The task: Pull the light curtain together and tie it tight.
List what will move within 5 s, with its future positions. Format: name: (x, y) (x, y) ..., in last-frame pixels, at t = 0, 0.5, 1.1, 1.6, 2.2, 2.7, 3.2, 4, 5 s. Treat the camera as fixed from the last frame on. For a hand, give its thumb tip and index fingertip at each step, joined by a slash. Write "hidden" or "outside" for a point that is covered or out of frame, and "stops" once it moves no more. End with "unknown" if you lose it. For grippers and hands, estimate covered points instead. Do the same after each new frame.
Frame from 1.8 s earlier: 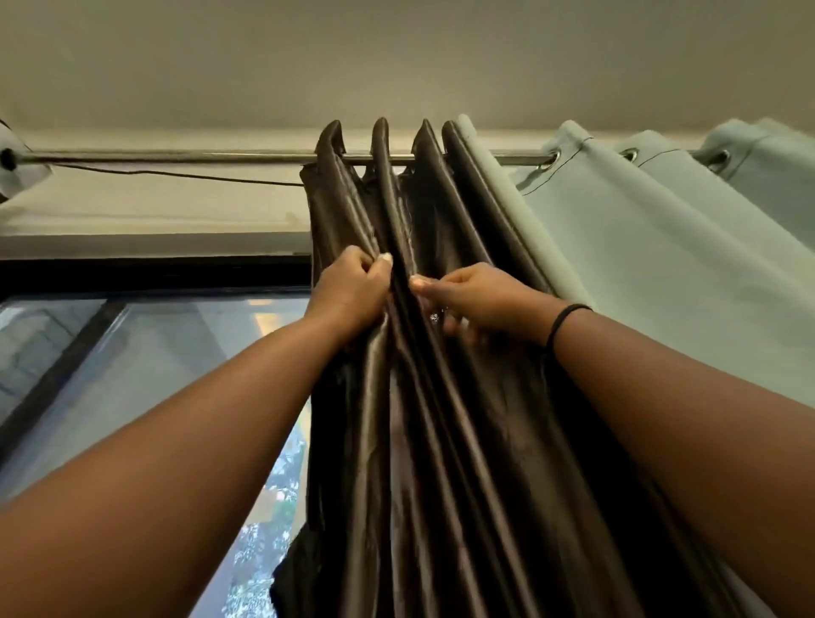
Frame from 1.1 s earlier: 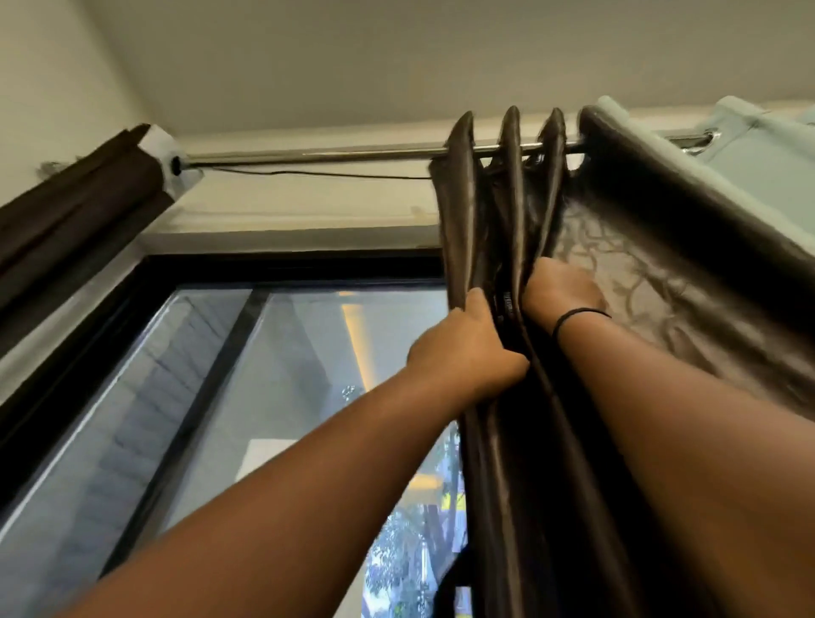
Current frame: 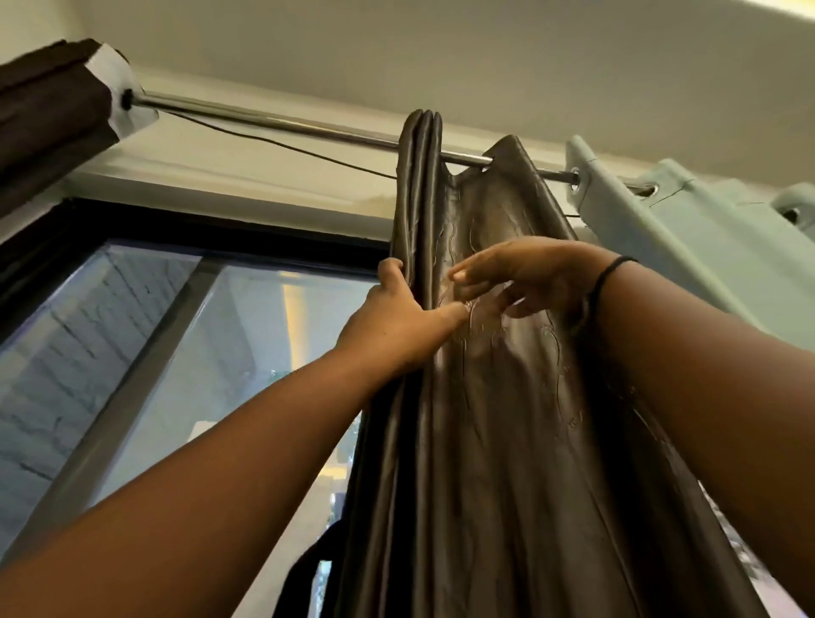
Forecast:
dark brown satin curtain: (484, 382) (477, 368) (376, 380) (424, 446) (420, 529) (432, 598) (497, 573) outside outside
dark brown fabric tie: (301, 573) (301, 573) (301, 573) (301, 573) (301, 573) (346, 541) outside (551, 561) (427, 538)
left hand: (466, 301)/(402, 253) (432, 310)/(411, 298) (371, 315)/(349, 309) (436, 373)/(430, 352) outside/(424, 568) (371, 543)/(290, 478) (453, 534)/(458, 547) (503, 548)/(512, 564) (421, 543)/(384, 507)
right hand: (459, 284)/(449, 283) (530, 296)/(527, 301) (370, 258)/(368, 259) (424, 284)/(403, 300) (403, 575)/(389, 591) (470, 601)/(448, 581) (519, 599)/(499, 584) (534, 576)/outside (405, 487)/(459, 528)

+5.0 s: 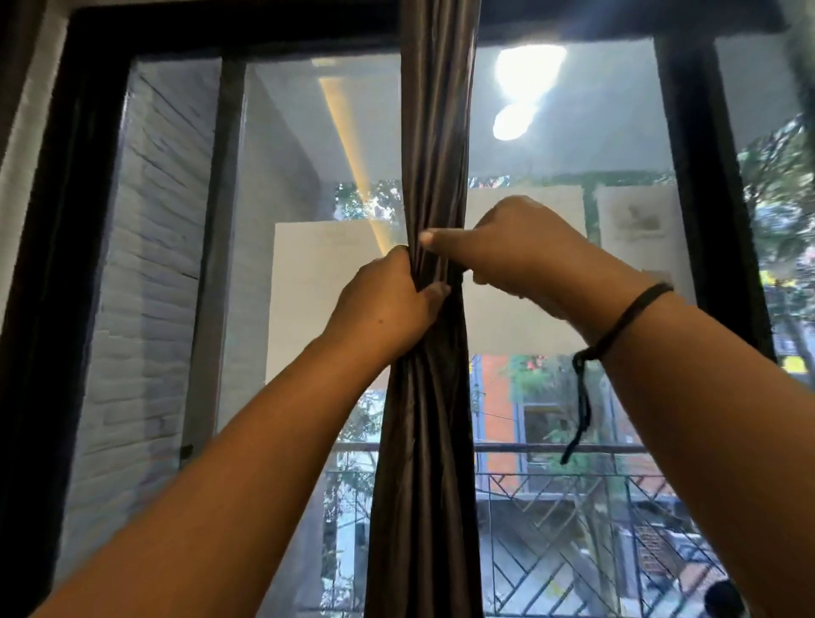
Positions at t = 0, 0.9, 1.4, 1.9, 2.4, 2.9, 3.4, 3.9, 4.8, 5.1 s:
dark brown satin curtain: (436, 350) (432, 333) (475, 345) (465, 326) (456, 313) (425, 304) (436, 315) (441, 321) (476, 336) (474, 344)
dark brown fabric tie: (439, 265) (431, 265) (546, 268) (528, 237) (499, 192) (446, 215) (444, 232) (452, 250) (490, 236) (480, 255)
left hand: (445, 277)/(419, 259) (418, 279)/(415, 268) (526, 279)/(526, 275) (493, 249)/(492, 244) (469, 231)/(489, 238) (449, 229)/(462, 225) (458, 201)/(425, 172) (447, 286)/(457, 227) (480, 257)/(445, 249) (490, 273)/(444, 273)
right hand: (423, 234)/(467, 260) (420, 275)/(426, 278) (469, 275)/(460, 267) (495, 284)/(510, 298) (466, 190)/(493, 237) (456, 230)/(454, 218) (445, 229)/(453, 208) (446, 265)/(446, 258) (501, 257)/(488, 258) (493, 263)/(470, 262)

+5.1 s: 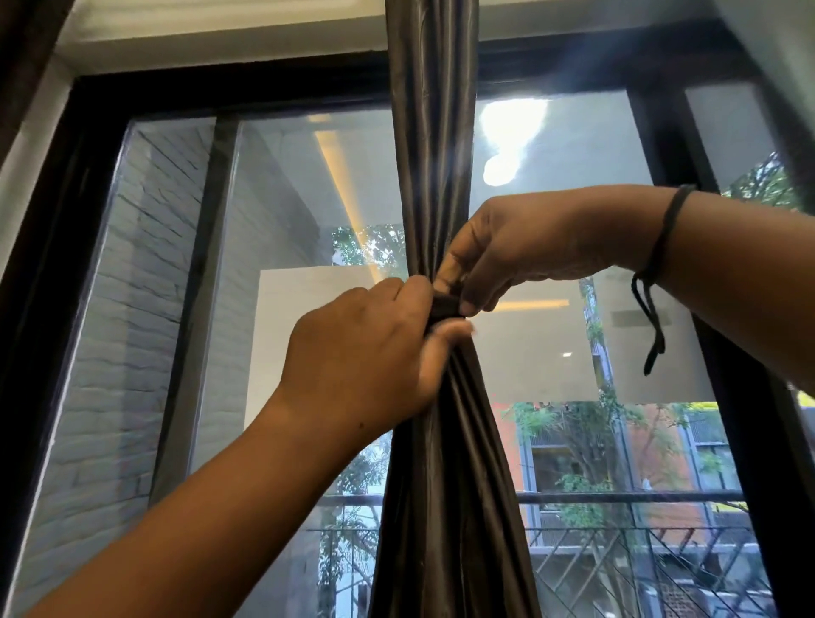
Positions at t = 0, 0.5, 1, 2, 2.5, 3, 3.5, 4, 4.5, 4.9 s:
dark brown satin curtain: (452, 401) (452, 395) (480, 386) (464, 455) (447, 440) (434, 447) (449, 440) (437, 474) (425, 490) (367, 22)
left hand: (465, 322)/(416, 323) (439, 308)/(402, 353) (453, 363)/(432, 424) (443, 424)/(427, 416) (390, 403)/(384, 432) (373, 385)/(385, 425) (325, 406)/(340, 422) (350, 456)/(328, 475) (428, 478)/(387, 495) outside/(716, 374)
right hand: (471, 310)/(445, 310) (443, 245)/(438, 254) (469, 239)/(467, 256) (438, 433)/(424, 439) (481, 451)/(447, 440) (501, 413)/(489, 439) (516, 404)/(514, 453) (439, 486)/(479, 479) (598, 510)/(593, 507) outside/(807, 509)

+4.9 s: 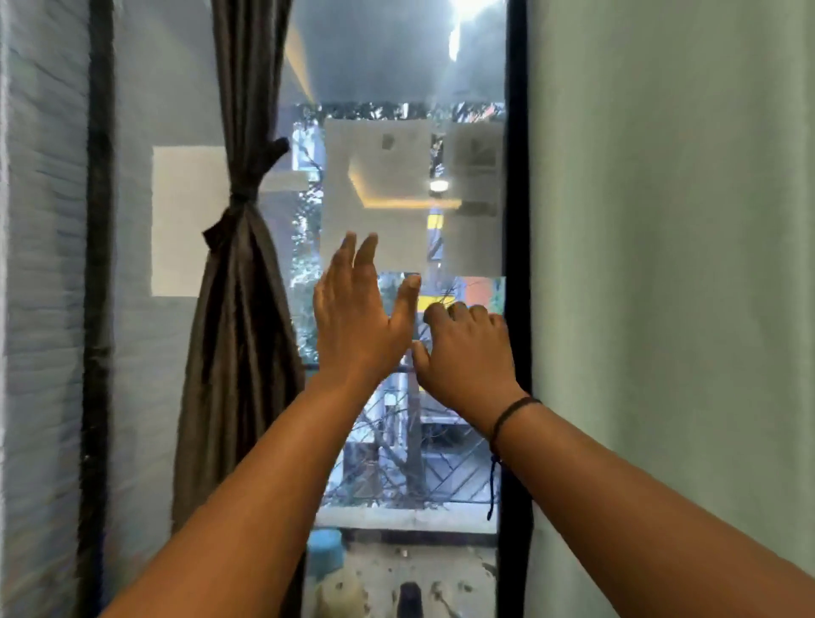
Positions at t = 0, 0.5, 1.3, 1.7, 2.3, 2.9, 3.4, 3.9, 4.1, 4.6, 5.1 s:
light green curtain: (669, 293) (733, 125) (657, 83) (752, 90) (690, 80) (638, 77) (719, 71) (693, 80) (675, 84) (699, 78) (647, 71)
left hand: (412, 277)/(369, 234) (665, 136)/(594, 98) outside outside outside outside outside (703, 42)/(682, 14) (677, 59)/(652, 38) outside outside
right hand: (417, 346)/(435, 321) (614, 224)/(631, 182) outside outside outside outside outside outside outside outside outside

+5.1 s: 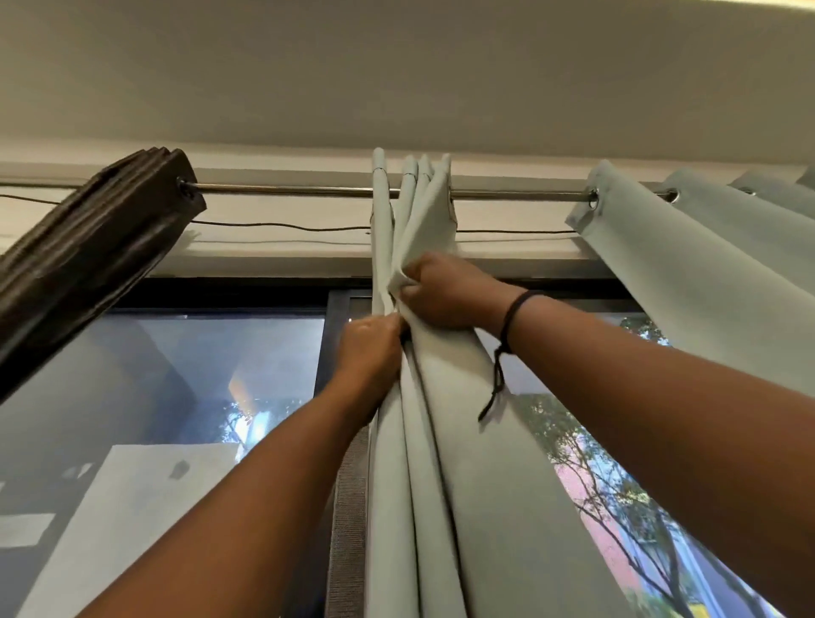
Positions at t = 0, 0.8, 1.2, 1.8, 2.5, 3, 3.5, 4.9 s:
light green curtain: (439, 395) (550, 412) (622, 427) outside outside outside outside outside
left hand: (400, 318)/(415, 334) (536, 303)/(511, 325) (613, 305)/(591, 324) (612, 513)/(550, 484) unknown
right hand: (399, 285)/(409, 299) (581, 348)/(570, 353) (636, 343)/(626, 349) (567, 542)/(542, 527) unknown

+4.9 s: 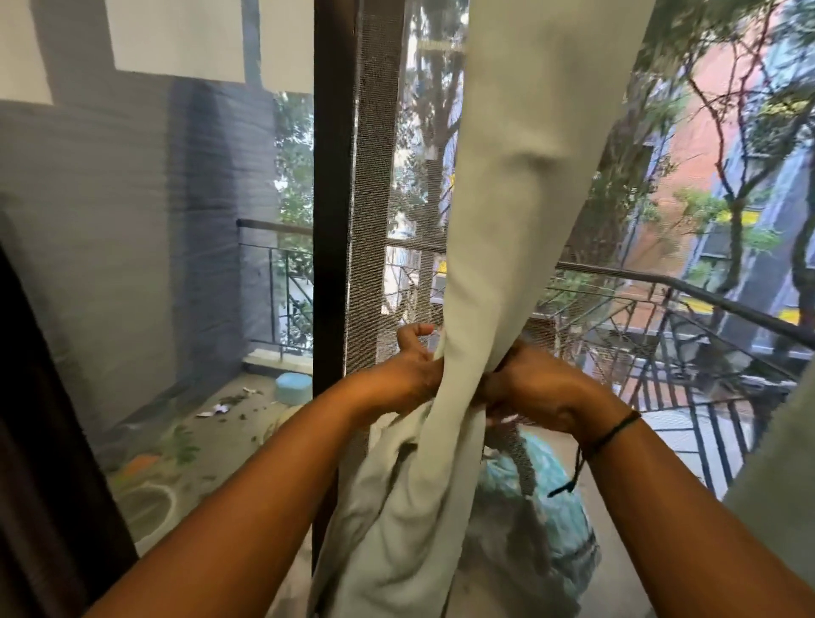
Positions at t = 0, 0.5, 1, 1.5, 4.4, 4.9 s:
light green curtain: (490, 287) (473, 296) (464, 287) (440, 291) (486, 356) (432, 330)
light green fabric tie: hidden (415, 418) (388, 379) hidden (479, 552) (422, 478)
left hand: (469, 373)/(438, 321) (433, 431)/(433, 405) (368, 364)/(374, 355) (397, 349)/(447, 358) (447, 480)/(508, 513) (436, 501)/(361, 427)
right hand: (461, 405)/(447, 370) (454, 387)/(443, 354) (432, 425)/(418, 393) (409, 403)/(415, 364) (521, 517)/(546, 524) (454, 553)/(469, 528)

